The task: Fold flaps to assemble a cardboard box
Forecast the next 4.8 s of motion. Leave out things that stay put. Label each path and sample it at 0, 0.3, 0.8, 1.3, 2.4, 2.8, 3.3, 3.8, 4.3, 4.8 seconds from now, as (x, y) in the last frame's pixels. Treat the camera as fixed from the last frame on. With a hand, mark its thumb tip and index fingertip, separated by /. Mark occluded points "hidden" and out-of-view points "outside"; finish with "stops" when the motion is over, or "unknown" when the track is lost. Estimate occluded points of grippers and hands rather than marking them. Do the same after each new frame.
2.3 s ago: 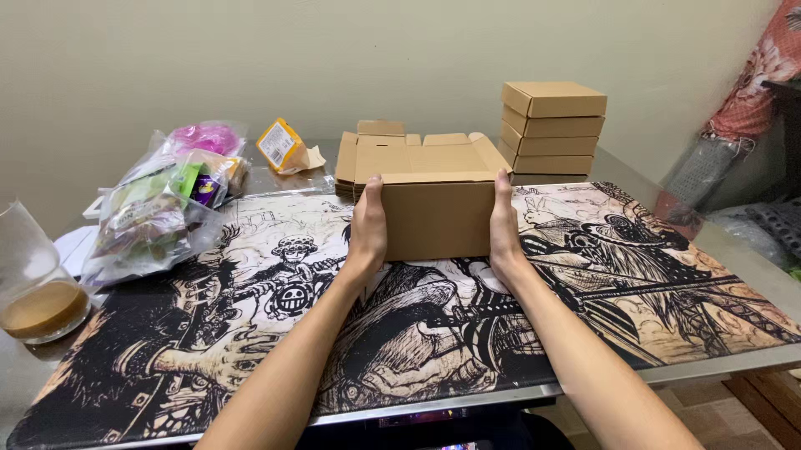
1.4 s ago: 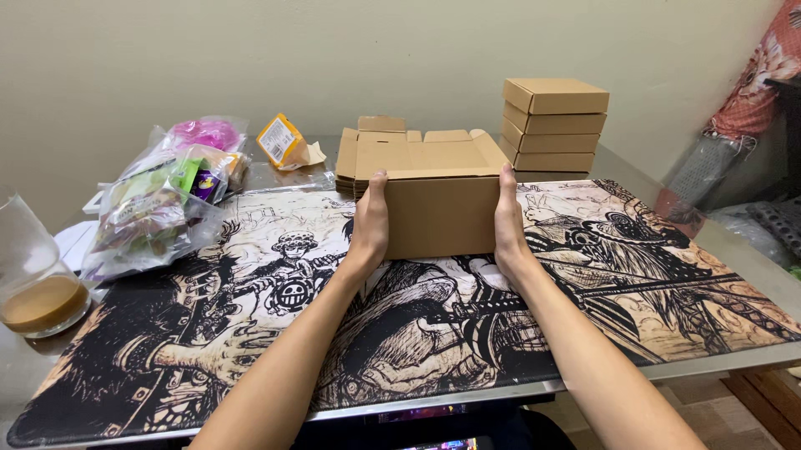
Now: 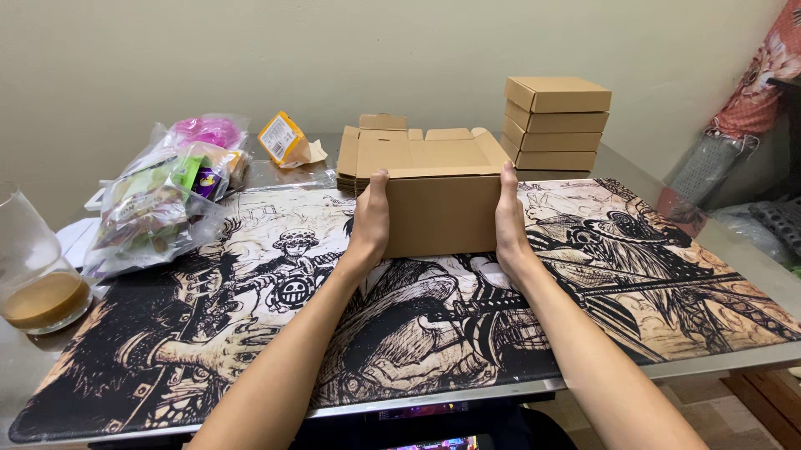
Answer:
assembled brown cardboard box: (443, 214) (443, 213) (443, 214) (443, 214) (454, 206) (463, 200) (461, 198) (445, 181) (443, 178) (450, 174)
left hand: (383, 168)/(403, 189) (383, 168)/(404, 187) (385, 168)/(400, 180) (386, 168)/(398, 178) (393, 166)/(395, 186) (399, 160)/(397, 190) (399, 163)/(407, 194) (389, 157)/(388, 177) (390, 156)/(384, 175) (395, 153)/(376, 176)
right hand: (502, 156)/(486, 163) (501, 155)/(482, 166) (502, 154)/(482, 166) (501, 155)/(481, 167) (529, 164)/(499, 186) (548, 170)/(515, 184) (542, 165)/(512, 177) (516, 152)/(485, 163) (514, 157)/(478, 167) (527, 156)/(495, 162)

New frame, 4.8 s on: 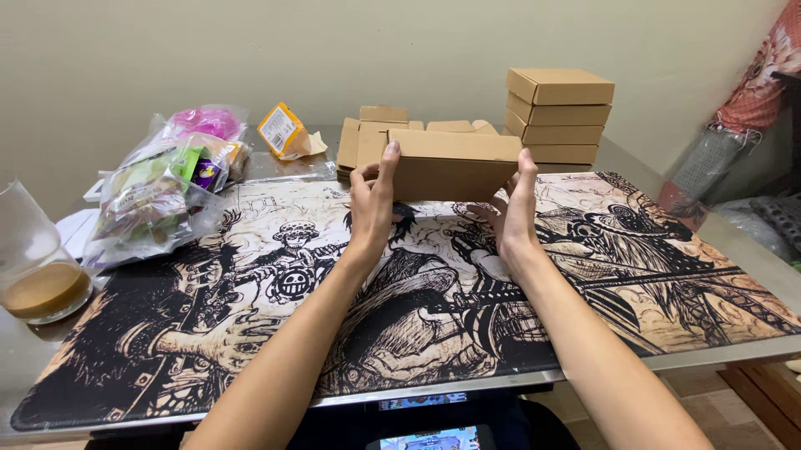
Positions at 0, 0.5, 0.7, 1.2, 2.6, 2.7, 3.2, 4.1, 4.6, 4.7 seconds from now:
assembled brown cardboard box: (452, 166) (450, 167) (452, 168) (454, 168) (469, 177) stops
left hand: (396, 143)/(377, 167) (392, 148)/(376, 165) (392, 150)/(381, 168) (395, 151)/(384, 167) (426, 165)/(409, 176) (426, 166)/(410, 176) (433, 170)/(409, 174) stops
right hand: (530, 148)/(497, 154) (527, 148)/(494, 154) (531, 148)/(499, 154) (532, 147)/(502, 155) (545, 149)/(519, 166) stops

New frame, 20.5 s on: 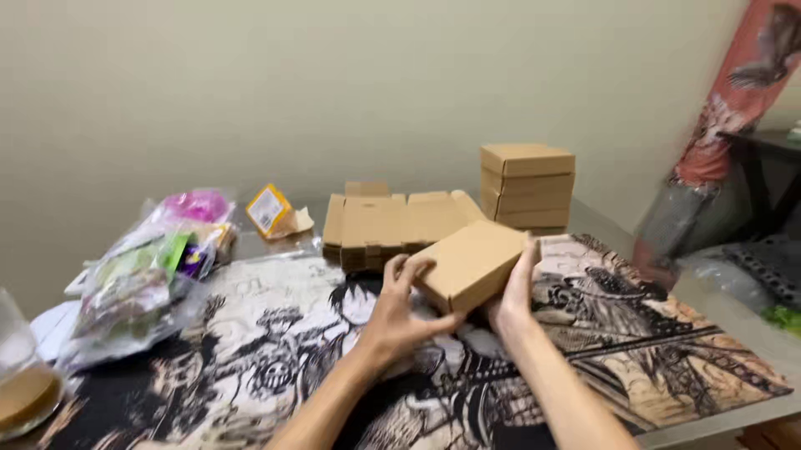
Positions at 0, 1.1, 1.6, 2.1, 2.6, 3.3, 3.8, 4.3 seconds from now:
assembled brown cardboard box: (472, 265) (575, 180) stops
left hand: (463, 327)/(435, 264) (390, 267)/(378, 244) (395, 226)/(393, 209) (386, 217)/(398, 206) (387, 217)/(400, 205) (391, 207)/(397, 196) (372, 208)/(361, 186) (363, 209)/(343, 180)
right hand: (527, 224)/(503, 233) (547, 238)/(611, 251) (520, 226)/(530, 203) (529, 222)/(540, 194) (530, 223)/(533, 192) (464, 231)/(467, 193) (396, 219)/(414, 181) (386, 226)/(396, 178)

